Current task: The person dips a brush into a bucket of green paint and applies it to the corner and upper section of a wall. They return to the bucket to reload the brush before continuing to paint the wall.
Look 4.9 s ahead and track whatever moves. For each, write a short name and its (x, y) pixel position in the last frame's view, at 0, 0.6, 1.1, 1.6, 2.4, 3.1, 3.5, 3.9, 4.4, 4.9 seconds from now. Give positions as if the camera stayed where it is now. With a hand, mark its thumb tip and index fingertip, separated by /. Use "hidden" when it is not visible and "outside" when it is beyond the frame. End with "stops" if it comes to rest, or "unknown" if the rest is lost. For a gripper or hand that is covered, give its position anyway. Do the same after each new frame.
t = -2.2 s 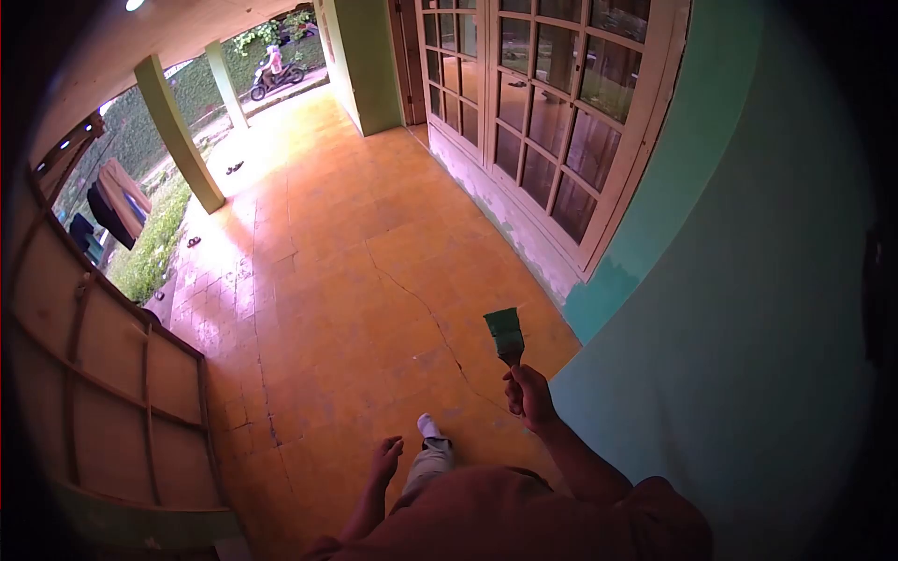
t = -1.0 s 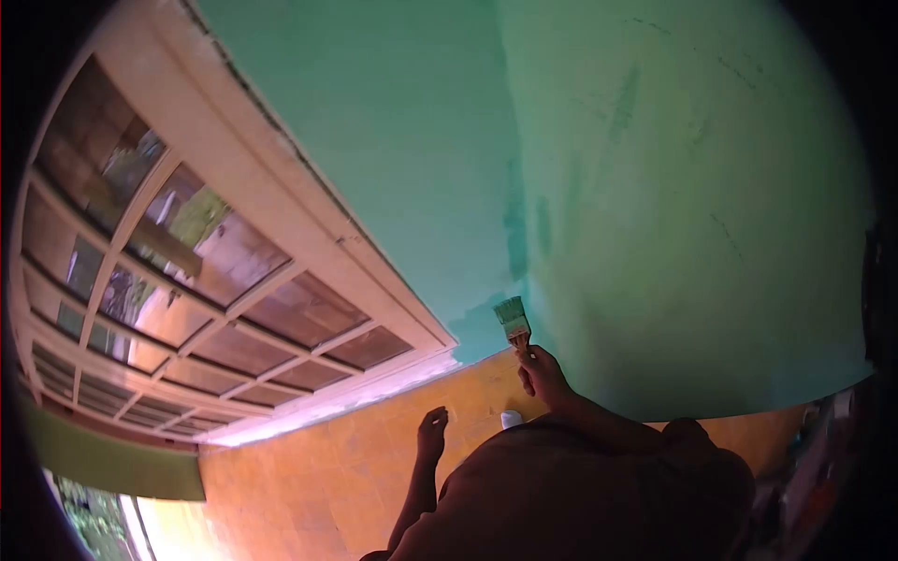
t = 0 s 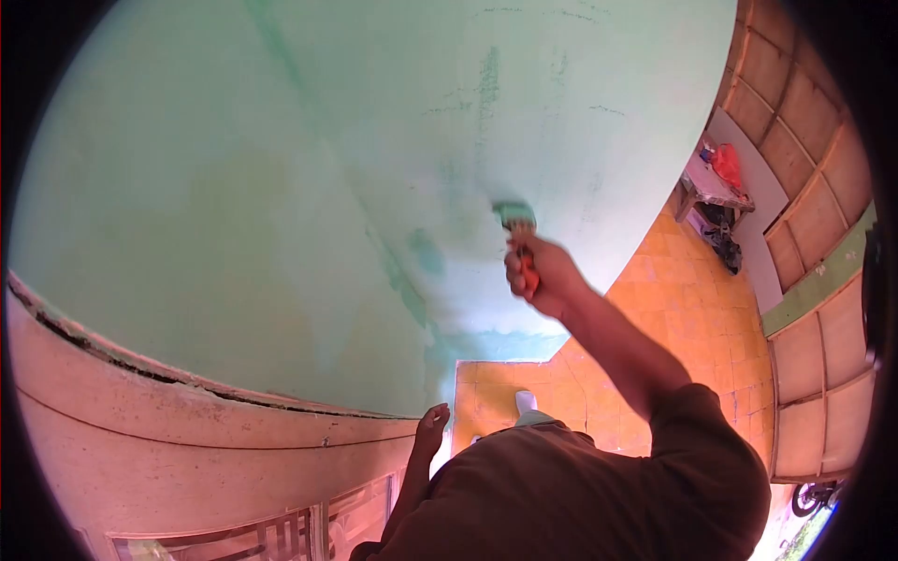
paintbrush with green-coated bristles: (521, 233) (516, 215) (511, 168) (523, 272) (549, 271) (575, 188) (556, 244) (511, 94) (487, 277) (482, 169)
right hand: (517, 233)/(510, 243) (515, 236)/(506, 243) (515, 176)/(500, 189) (520, 282)/(514, 290) (550, 277)/(540, 290) (581, 208)/(560, 219) (558, 239)/(549, 255) (517, 117)/(495, 128) (484, 271)/(479, 287) (483, 191)/(472, 198)

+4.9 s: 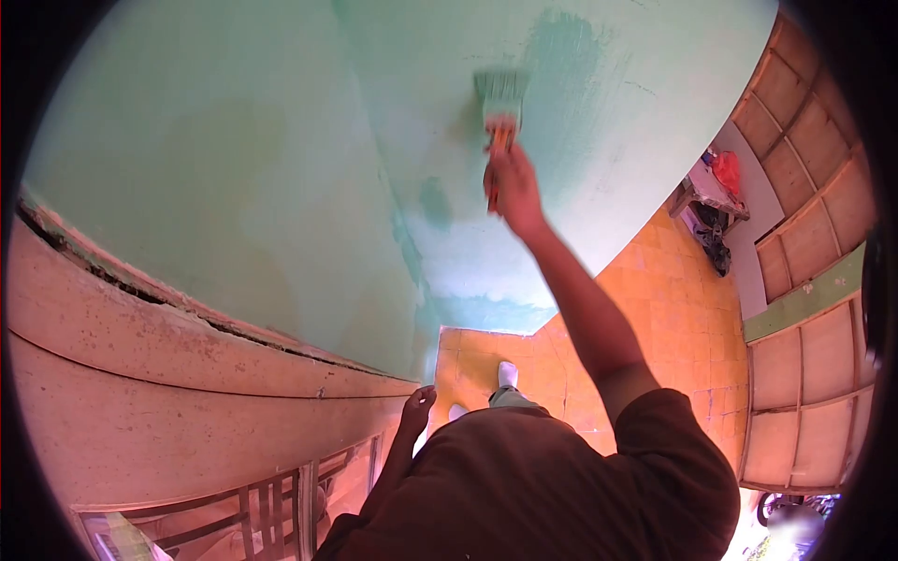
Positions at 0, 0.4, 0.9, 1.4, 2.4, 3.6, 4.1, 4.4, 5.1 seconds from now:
paintbrush with green-coated bristles: (501, 126) (495, 266) (508, 153) (526, 221) (583, 171) (694, 137) (630, 338) (664, 327) (696, 256)
left hand: (433, 393)/(433, 389) (429, 395)/(428, 391) (427, 399)/(426, 395) (430, 397)/(429, 390) (432, 401)/(432, 396) (522, 385)/(515, 379) (563, 385)/(556, 380) (601, 366)/(593, 362) (639, 275)/(634, 273)
right hand: (501, 147)/(487, 153) (490, 265)/(484, 275) (505, 176)/(491, 181) (531, 218)/(515, 233) (590, 169)/(568, 184) (700, 159)/(673, 163) (627, 344)/(622, 353) (662, 340)/(662, 340) (701, 279)/(698, 271)

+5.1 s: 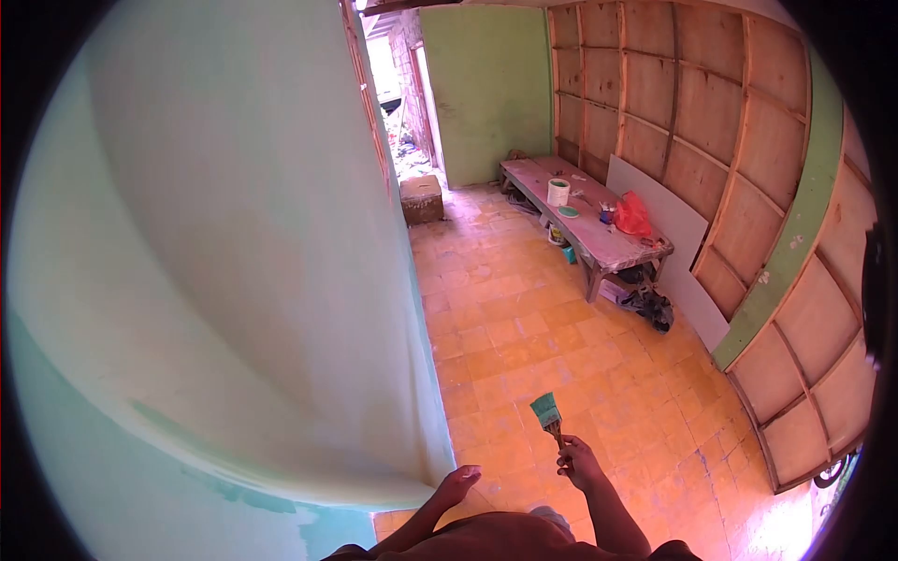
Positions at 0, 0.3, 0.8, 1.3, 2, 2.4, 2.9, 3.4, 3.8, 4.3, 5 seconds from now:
paintbrush with green-coated bristles: (551, 425) (554, 377) (570, 280) (558, 237) (571, 208) (575, 183) (570, 169) (575, 168) (568, 166) (560, 189) (561, 187)
left hand: (479, 475)/(479, 469) (473, 432)/(472, 429) (527, 354)/(524, 355) (518, 272)/(517, 274) (537, 222)/(536, 226) (545, 202)/(544, 206) (539, 182)/(538, 186) (527, 171)/(526, 175) (530, 163)/(528, 167) stops
right hand: (562, 452)/(559, 440) (560, 403)/(557, 392) (579, 300)/(574, 294) (564, 249)/(560, 247) (574, 212)/(573, 215) (580, 185)/(580, 188) (575, 171)/(574, 173) (578, 167)/(578, 170) (572, 164)/(572, 168) (560, 187)/(561, 189) (561, 185)/(561, 188)

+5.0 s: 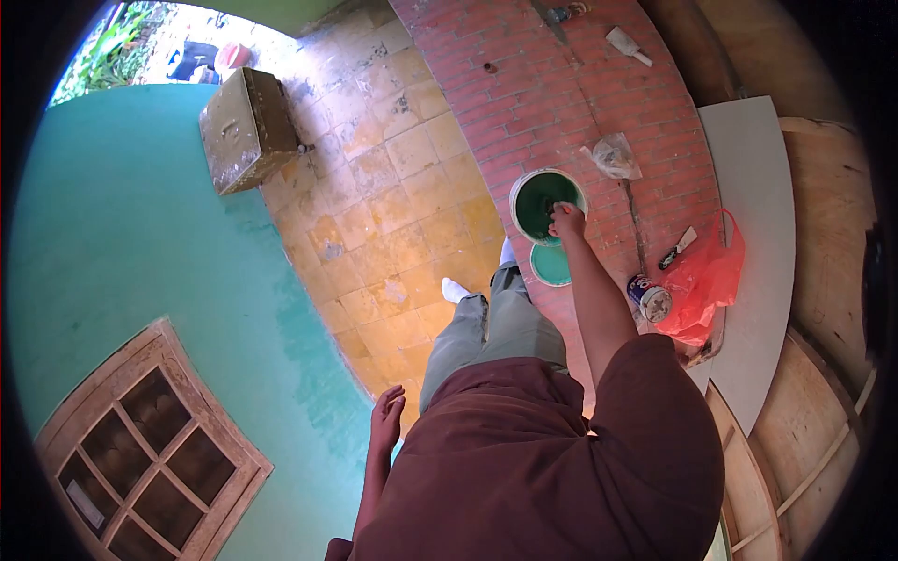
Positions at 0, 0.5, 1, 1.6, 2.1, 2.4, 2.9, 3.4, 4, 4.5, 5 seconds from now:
paintbrush with green-coated bristles: (554, 213) (568, 235) (569, 239) (567, 232) (575, 235) (576, 236) (581, 280) (558, 280) (552, 273) (554, 279) (570, 293)
left hand: (402, 399)/(400, 388) (399, 382)/(398, 369) (398, 386)/(396, 373) unknown
right hand: (555, 203)/(556, 203) (606, 251)/(593, 249) (593, 262)/(587, 260) (584, 257)/(580, 262) (591, 246)/(582, 255) (588, 235)/(579, 240) (598, 295)/(597, 311) (565, 289)/(569, 291) (554, 271)/(557, 279) (564, 285)/(566, 285) (580, 308)/(586, 312)

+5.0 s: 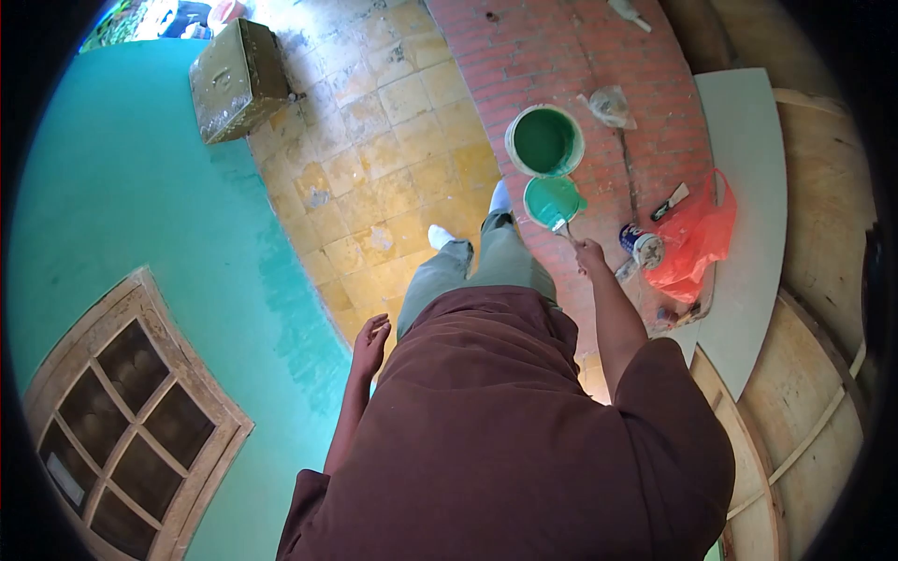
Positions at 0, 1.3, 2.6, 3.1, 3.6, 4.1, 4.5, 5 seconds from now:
paintbrush with green-coated bristles: (563, 229) (320, 487) (389, 531) (409, 545) (418, 557) (410, 556) (397, 555) (372, 544)
left hand: (388, 325)/(387, 316) (382, 425)/(381, 417) (450, 497)/(452, 491) (447, 522)/(448, 517) (453, 537)/(455, 532) (453, 537)/(455, 533) (442, 549)/(443, 545) (408, 545)/(408, 541)
right hand: (574, 243)/(578, 248) (342, 489)/(337, 490) (389, 527)/(392, 530) (409, 542)/(410, 542) (419, 555)/(419, 555) (412, 556)/(412, 554) (400, 555)/(401, 553) (375, 545)/(378, 544)

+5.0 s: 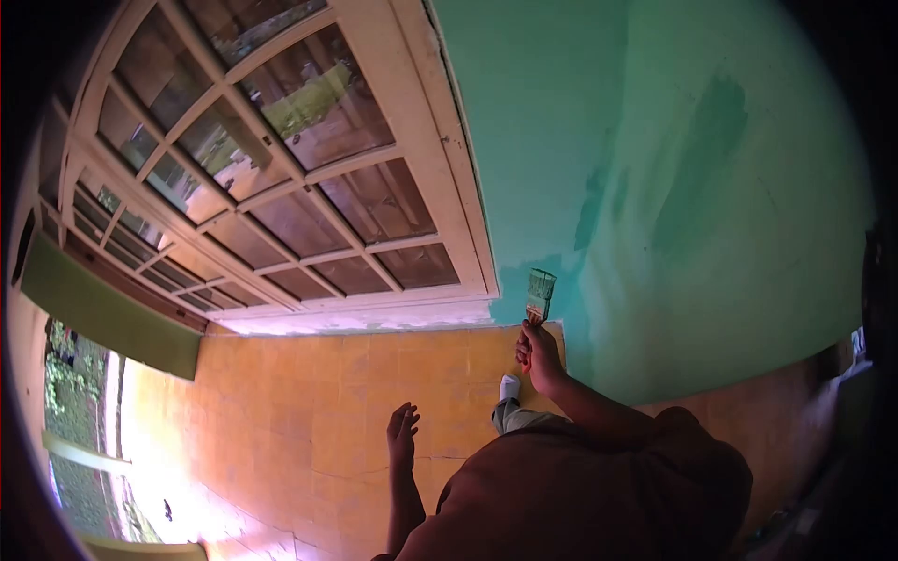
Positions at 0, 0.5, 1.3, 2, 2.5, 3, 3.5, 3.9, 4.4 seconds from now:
paintbrush with green-coated bristles: (535, 311) (576, 208) (596, 86) (603, 109) (613, 121) (600, 18) (592, 145) (597, 31) (606, 57)
left hand: (409, 412)/(409, 405) (444, 279)/(449, 278) (470, 247)/(481, 253) (458, 248)/(469, 255) stops
right hand: (527, 323)/(527, 339) (569, 211)/(559, 226) (602, 82)/(586, 88) (607, 108)/(593, 113) (614, 124)/(593, 137) (604, 17)/(588, 31) (592, 145)/(575, 152) (606, 28)/(587, 34) (602, 61)/(590, 85)

